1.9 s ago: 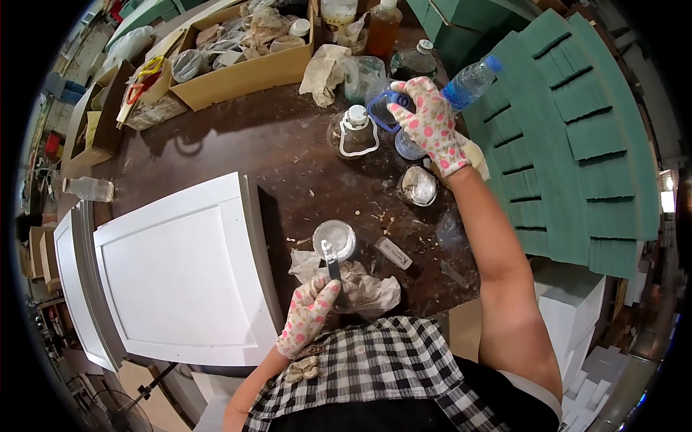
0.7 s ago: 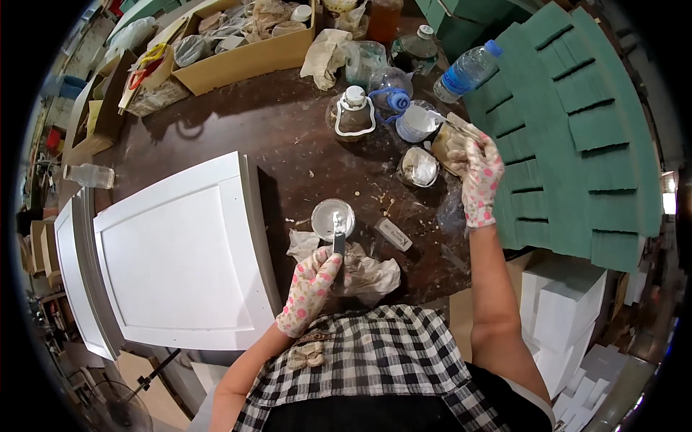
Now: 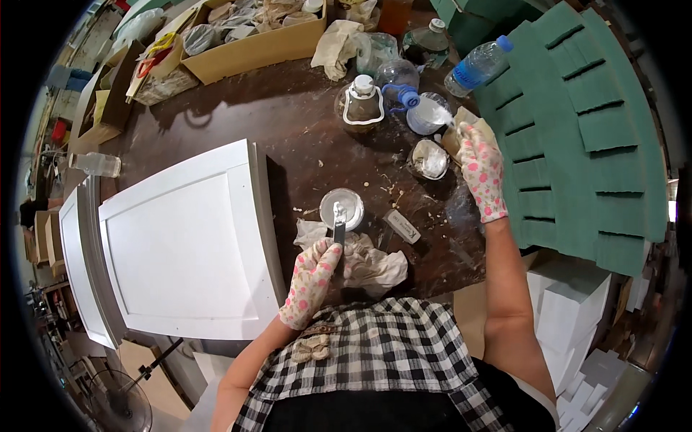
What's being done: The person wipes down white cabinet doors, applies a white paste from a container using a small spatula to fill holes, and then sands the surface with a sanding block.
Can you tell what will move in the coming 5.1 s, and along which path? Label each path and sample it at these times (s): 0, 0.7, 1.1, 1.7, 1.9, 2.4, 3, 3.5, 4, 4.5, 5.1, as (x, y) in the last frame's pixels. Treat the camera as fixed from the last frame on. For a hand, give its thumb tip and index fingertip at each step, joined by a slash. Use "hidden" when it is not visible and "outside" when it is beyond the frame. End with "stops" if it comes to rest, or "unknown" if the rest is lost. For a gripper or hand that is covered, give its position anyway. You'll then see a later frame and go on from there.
flat black-handled blade: (339, 226) (341, 221) (337, 225) (335, 230) (332, 231) (329, 232) (322, 234) (326, 233) stops
small metal spatula: (450, 122) (455, 122) (365, 211) (354, 226) (353, 224) (350, 215) (351, 215) (356, 217) (352, 229) (360, 216) (352, 223)
left hand: (336, 247)/(350, 253) (335, 240)/(346, 248) (333, 238)/(345, 245) (329, 242)/(344, 242) (326, 243)/(341, 242) (322, 247)/(338, 248) (303, 246)/(318, 241) (317, 250)/(321, 242) (328, 252)/(332, 241) (326, 252)/(329, 241) (326, 252)/(329, 246)
right hand: (464, 138)/(459, 124) (466, 142)/(457, 139) (386, 233)/(380, 216) (379, 247)/(366, 222) (375, 246)/(364, 220) (373, 241)/(366, 218) (374, 239)/(368, 218) (381, 242)/(373, 212) (377, 253)/(363, 226) (377, 243)/(372, 214) (375, 250)/(361, 220)

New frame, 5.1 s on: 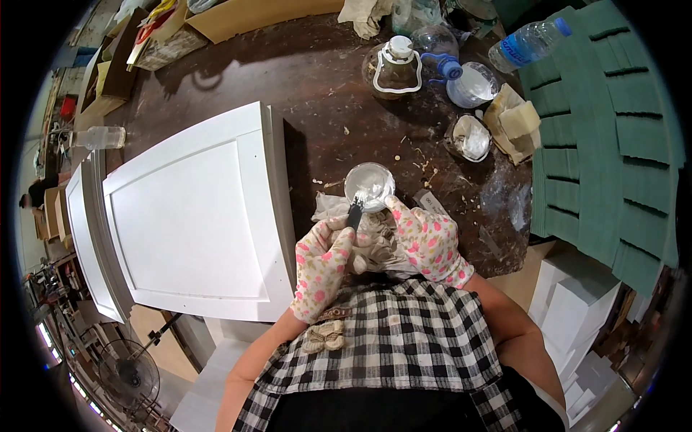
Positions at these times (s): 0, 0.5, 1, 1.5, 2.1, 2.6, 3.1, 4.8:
flat black-handled blade: (355, 214) (353, 212) (357, 219) (358, 218) (356, 216) (354, 215) (346, 215) (396, 198)
small metal spatula: (381, 200) (377, 206) (386, 190) (373, 211) (370, 216) (369, 218) (375, 199) (350, 189)
left hand: (350, 231)/(354, 223) (346, 231)/(352, 222) (355, 230)/(360, 222) (358, 229)/(374, 241) (351, 228)/(376, 239) (349, 226)/(373, 239) (343, 229)/(367, 239) (358, 232)/(368, 213)
right hand: (403, 231)/(391, 198) (403, 231)/(389, 204) (409, 220)/(402, 191) (401, 240)/(389, 209) (402, 244)/(385, 214) (395, 247)/(384, 215) (408, 229)/(393, 200) (409, 223)/(402, 215)

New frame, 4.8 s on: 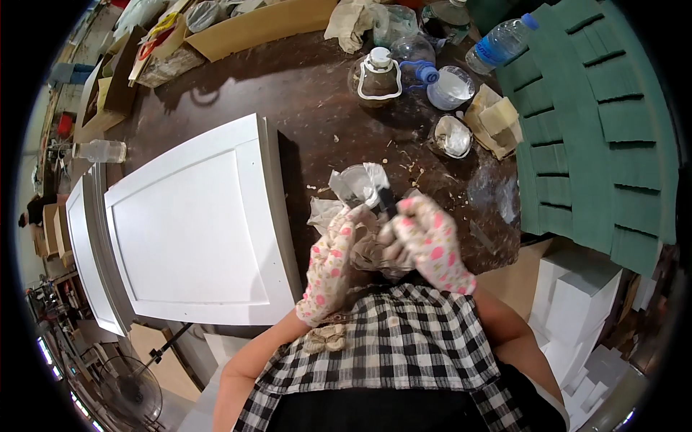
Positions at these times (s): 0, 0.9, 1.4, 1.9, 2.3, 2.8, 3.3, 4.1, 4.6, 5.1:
flat black-handled blade: (384, 194) (374, 187) (370, 190) (373, 181) (405, 154) (457, 141) (465, 143) stops
small metal spatula: (342, 191) (330, 195) (336, 192) (336, 190) (329, 191) (331, 190) (322, 186) (327, 174) (312, 185) (307, 180)
small round cup of white paste: (360, 186) (360, 186) (360, 186) (360, 186) (360, 186) (360, 186) (360, 186) (358, 184) (357, 184) (318, 87)
left hand: (351, 231)/(360, 213) (340, 231)/(348, 218) (343, 229)/(352, 217) (343, 225)/(352, 215) (336, 224)/(344, 212) (339, 226)/(347, 214) (331, 222)/(340, 210) (339, 218)/(346, 205) (324, 225)/(331, 211) (322, 221)/(327, 209)
right hand: (398, 219)/(392, 212) (398, 189)/(393, 183) (395, 191)/(393, 186) (395, 186)/(391, 181) (437, 166)/(422, 146) (477, 149)/(469, 137) (432, 195)/(428, 172) (376, 213)/(373, 197) (370, 212)/(370, 208) (326, 110)/(330, 113)

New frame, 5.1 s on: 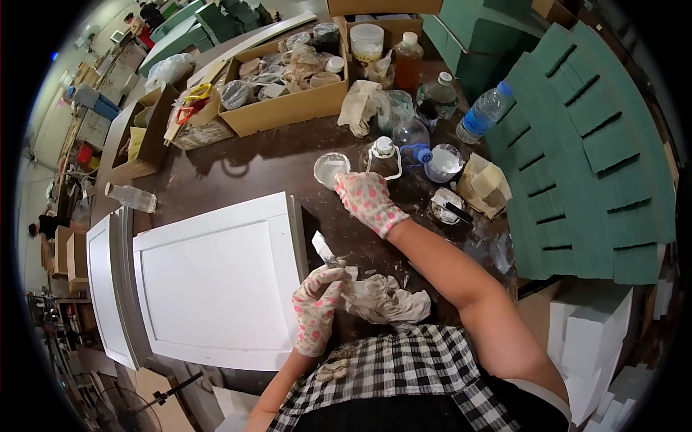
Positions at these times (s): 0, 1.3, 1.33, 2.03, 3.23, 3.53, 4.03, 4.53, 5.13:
small metal spatula: (324, 249) (336, 254) (336, 253) (386, 220) (427, 245) (377, 256) (384, 270) (379, 276) (380, 249)
clear jug with white cap and handle: (382, 160) (316, 159) (318, 160) (317, 169) stops
pale yellow block: (488, 180) (488, 180) (488, 180) (488, 180) (377, 254) (368, 257) (363, 256) (360, 260) (355, 258)
left hand: (337, 283)/(341, 274) (347, 286)/(351, 276) (348, 285)/(352, 276) (396, 263)/(405, 239) (386, 282)/(380, 241) (377, 283)/(362, 248) (366, 275)/(351, 239) (362, 279)/(348, 243) (363, 276)/(346, 243)
right hand: (338, 190)/(341, 192) (316, 143)/(311, 126) (316, 147)/(311, 129) (415, 238)/(404, 237) (443, 261)/(433, 234) (411, 277)/(395, 258) (409, 272)/(396, 274) (401, 277)/(396, 287) (409, 266)/(394, 243)

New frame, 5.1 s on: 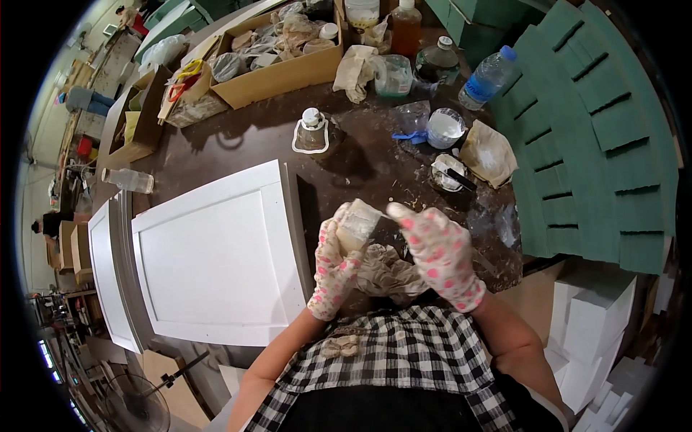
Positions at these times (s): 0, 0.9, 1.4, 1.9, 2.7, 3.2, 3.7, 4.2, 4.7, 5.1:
flat black-handled blade: (457, 177) (457, 177) (457, 177) (457, 177) (457, 177) (457, 177) (460, 172) (390, 218) (376, 233) (372, 221)
small metal spatula: (381, 214) (366, 220) (397, 225) (366, 206) (461, 126) stops
pale yellow block: (357, 226) (363, 219) (364, 225) (359, 219) (365, 220) (366, 221) (376, 221) (368, 220) stops
left hand: (363, 244)/(345, 209) (368, 246)/(362, 205) (367, 247)/(355, 204) (365, 238)/(354, 206) (374, 243)/(360, 210) (376, 245)/(362, 212) (383, 244)/(372, 210) (375, 241)/(357, 202) (367, 237)/(348, 199) (368, 240)/(354, 206)
right hand: (412, 233)/(395, 207) (402, 253)/(383, 226) (419, 228)/(409, 236) (402, 233)/(386, 209) (467, 125)/(466, 122) (495, 130)/(500, 117) (471, 186)/(469, 169) (420, 221)/(408, 230) (403, 234)/(392, 241) (410, 241)/(382, 223)

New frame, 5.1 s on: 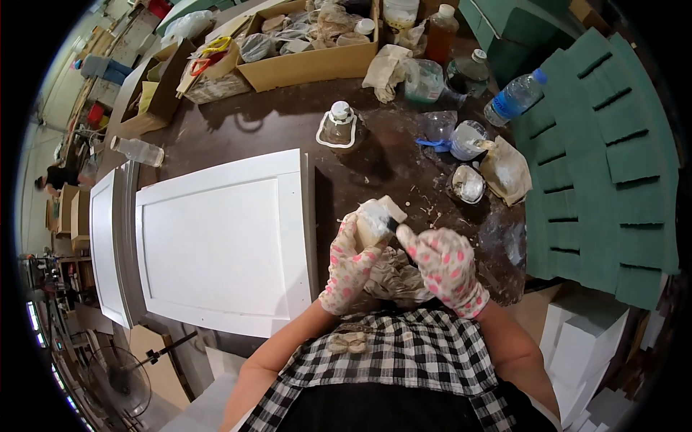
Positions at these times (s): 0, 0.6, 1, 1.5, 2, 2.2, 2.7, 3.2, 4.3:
cut clear bottle top with blue cap and handle: (437, 130) (437, 130) (437, 130) (437, 130) (437, 130) (437, 130) (437, 130) (436, 140) (479, 141)
flat black-handled blade: (393, 225) (410, 239) (408, 222) (392, 210) (486, 92) (474, 138) (477, 188) stops
pale yellow block: (377, 220) (375, 220) (378, 225) (353, 206) (353, 223) (351, 226) (367, 225) (370, 221) (388, 231)
left hand: (381, 242)/(371, 206) (375, 240)/(369, 208) (380, 246)/(376, 213) (358, 227)/(358, 205) (358, 243)/(353, 216) (357, 246)/(350, 219) (368, 247)/(364, 215) (370, 243)/(362, 212) (387, 257)/(378, 222)
right hand: (425, 248)/(401, 228) (445, 240)/(429, 227) (441, 218)/(426, 211) (422, 238)/(407, 220) (509, 99)/(499, 88) (508, 140)/(495, 128) (506, 192)/(507, 180) (429, 138)/(432, 136) (511, 125)/(509, 119)

